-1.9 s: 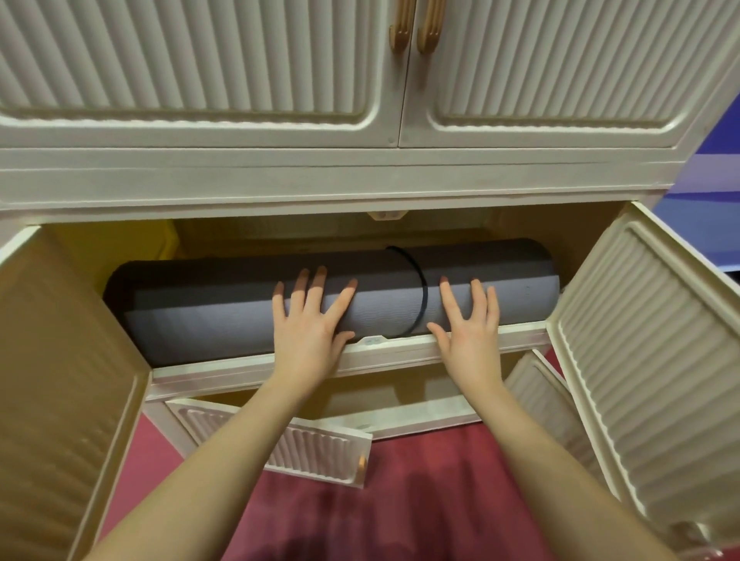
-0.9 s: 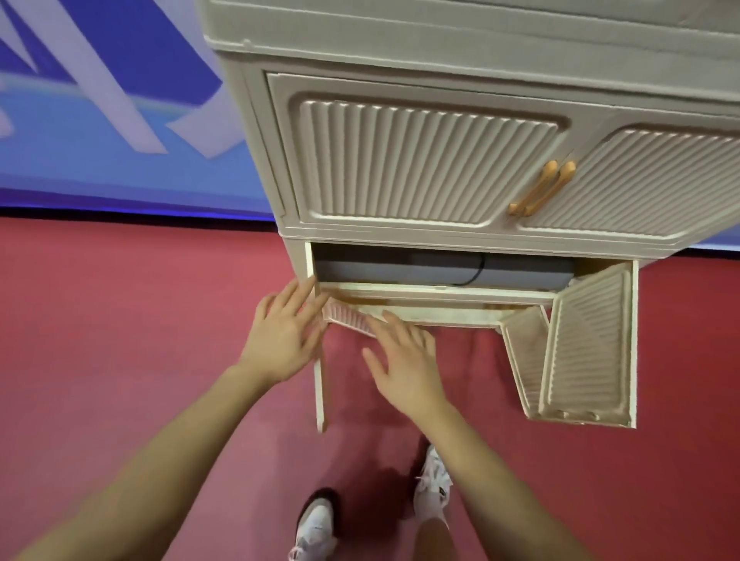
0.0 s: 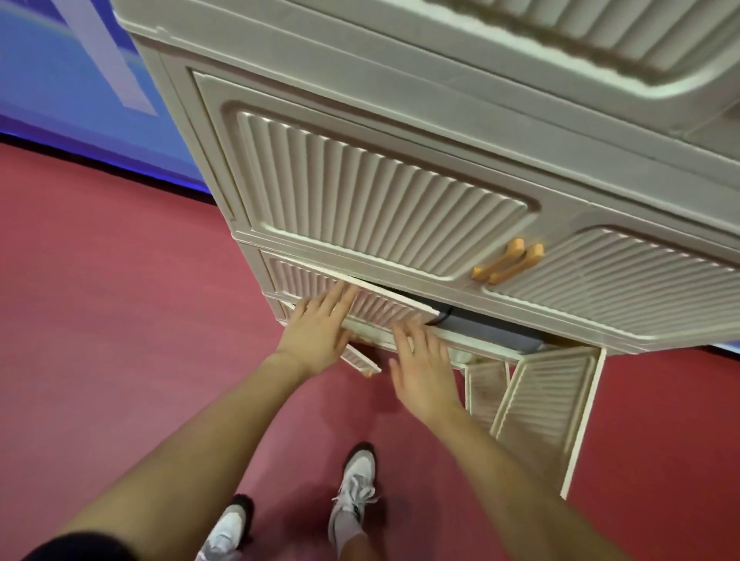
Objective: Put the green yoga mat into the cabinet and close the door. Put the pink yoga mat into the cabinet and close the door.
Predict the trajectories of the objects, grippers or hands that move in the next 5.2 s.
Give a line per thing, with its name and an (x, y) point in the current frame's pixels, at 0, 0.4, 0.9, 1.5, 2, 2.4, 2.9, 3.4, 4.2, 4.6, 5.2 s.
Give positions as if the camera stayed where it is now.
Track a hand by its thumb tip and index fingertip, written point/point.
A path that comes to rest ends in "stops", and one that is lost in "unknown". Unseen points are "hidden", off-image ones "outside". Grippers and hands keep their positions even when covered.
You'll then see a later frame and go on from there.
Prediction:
cream ribbed cabinet door: (549, 405) (549, 405) (536, 415) (514, 364) (476, 330) (500, 333) (482, 321) stops
left hand: (352, 327)/(355, 281) (373, 330)/(372, 291) (525, 432)/(506, 404) (522, 464)/(505, 425) (467, 348)/(458, 303) (474, 355)/(468, 320) outside unknown
right hand: (394, 372)/(397, 329) (422, 362)/(424, 317) (580, 452)/(580, 413) (565, 426)/(551, 385) (523, 367)/(512, 327) (536, 378)/(528, 340) outside outside unknown

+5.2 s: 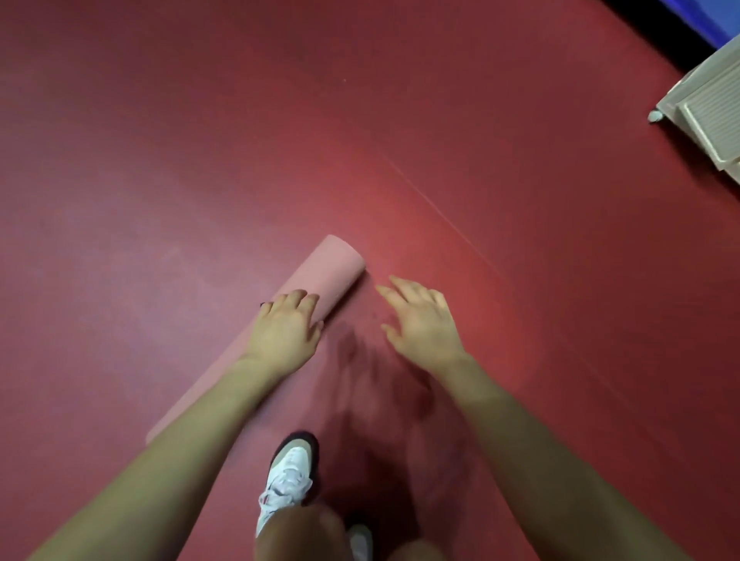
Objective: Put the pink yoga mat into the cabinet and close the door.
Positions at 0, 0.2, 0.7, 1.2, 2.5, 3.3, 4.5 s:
pink rolled yoga mat: (260, 333) (260, 333) (257, 352) (354, 357) (470, 316) outside outside
left hand: (317, 322)/(312, 296) (304, 331)/(291, 303) (301, 350)/(268, 302) (387, 377)/(396, 322) (446, 351)/(495, 273) outside outside
right hand: (382, 320)/(377, 276) (341, 328)/(334, 292) (315, 338)/(307, 297) (397, 390)/(420, 346) (505, 387)/(554, 308) outside outside

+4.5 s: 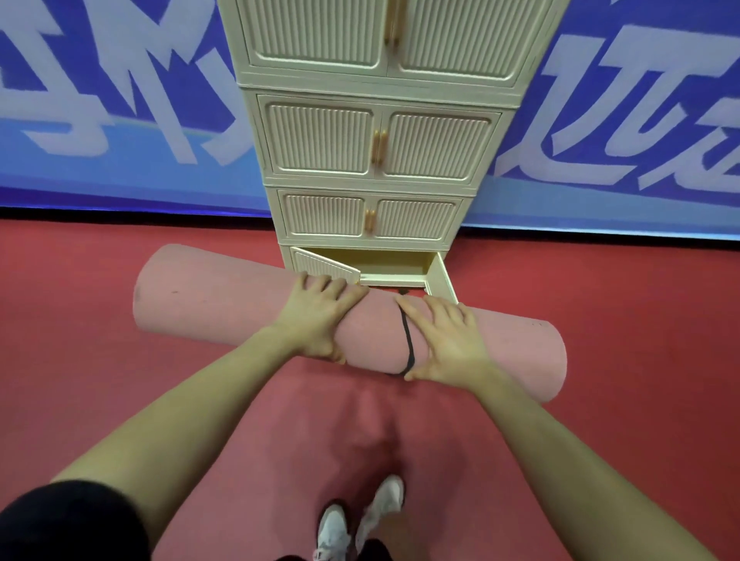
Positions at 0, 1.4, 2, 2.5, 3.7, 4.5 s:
pink rolled yoga mat: (353, 325) (389, 292) (411, 319) (412, 323) (381, 323) (373, 299)
cream ribbed cabinet door: (324, 266) (324, 266) (324, 266) (324, 266) (310, 280) (300, 284)
left hand: (339, 369)/(358, 292) (382, 303)/(404, 291) (397, 328)/(425, 318) (394, 328)/(421, 314) (370, 334)/(386, 310) (354, 308)/(369, 282)
right hand: (402, 380)/(400, 292) (397, 328)/(418, 307) (408, 355)/(435, 337) (404, 350)/(428, 331) (383, 350)/(401, 326) (377, 321)/(386, 295)

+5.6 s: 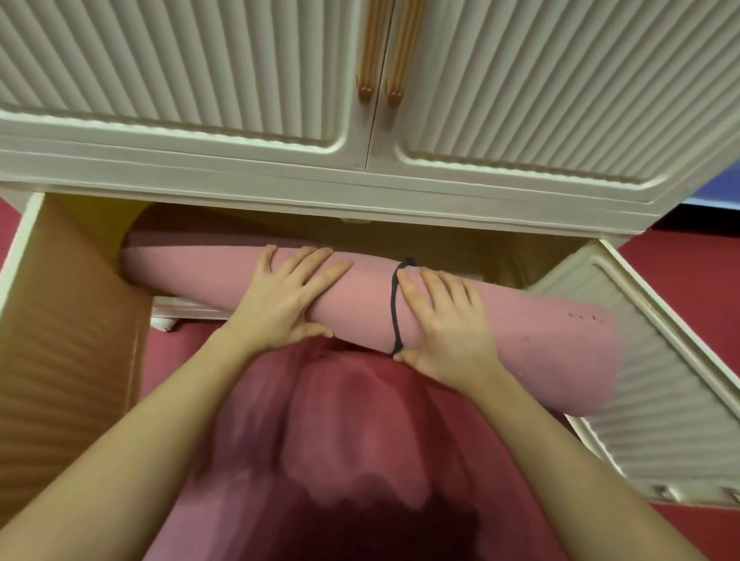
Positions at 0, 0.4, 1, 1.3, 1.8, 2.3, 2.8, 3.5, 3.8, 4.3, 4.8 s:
pink rolled yoga mat: (368, 303) (380, 307) (373, 301) (353, 292) (351, 280) (349, 282) (342, 261) (327, 262) (330, 259) (420, 265) (420, 265)
cream ribbed cabinet door: (69, 347) (69, 347) (69, 347) (69, 347) (69, 347) (69, 347) (69, 347) (69, 347) (69, 347) (69, 347) (51, 429)
left hand: (342, 329)/(342, 260) (354, 357)/(356, 262) (362, 331)/(362, 253) (342, 322)/(335, 246) (336, 313)/(329, 246) (334, 317)/(330, 256) (325, 301)/(323, 249) (330, 309)/(325, 275) (341, 296)/(329, 256) (315, 319)/(305, 283) (91, 302)/(108, 240)
right hand: (403, 365)/(411, 277) (400, 369)/(414, 281) (430, 370)/(444, 292) (411, 349)/(419, 276) (410, 326)/(411, 262) (417, 323)/(439, 279) (429, 301)/(434, 253) (403, 319)/(409, 284) (398, 311)/(402, 270) (382, 315)/(385, 282) (216, 321)/(225, 281)

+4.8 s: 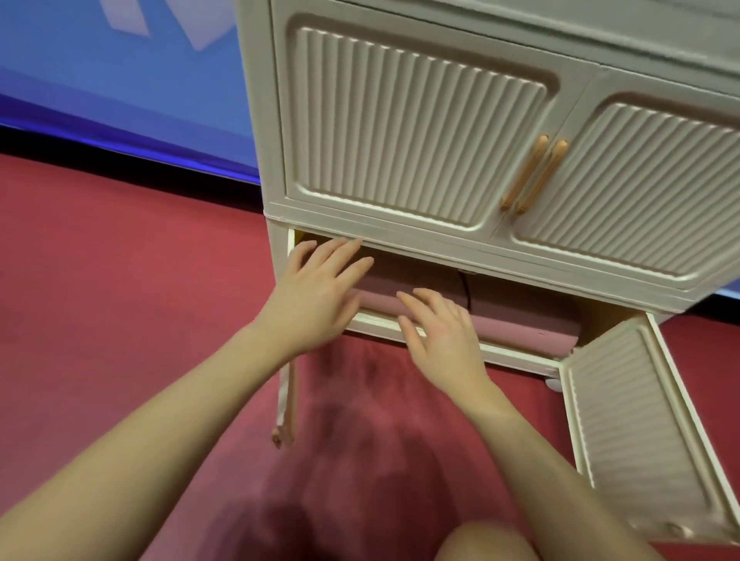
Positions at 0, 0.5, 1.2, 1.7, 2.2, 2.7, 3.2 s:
cream ribbed cabinet door: (286, 364) (330, 330) (373, 288) (368, 284) stops
cream ribbed cabinet door: (642, 428) (642, 428) (642, 428) (642, 428) (621, 436) (527, 365) (527, 327)
left hand: (359, 293)/(359, 264) (330, 314)/(352, 287) (361, 311)/(369, 277) (478, 306)/(473, 285) (632, 390)/(610, 371) (574, 359)/(556, 325) (451, 307)/(473, 280)
right hand: (403, 316)/(401, 296) (337, 359)/(351, 325) (410, 326)/(418, 281) (550, 331)/(554, 312) (677, 375)/(672, 353) (580, 346)/(600, 322) (499, 338)/(507, 297)

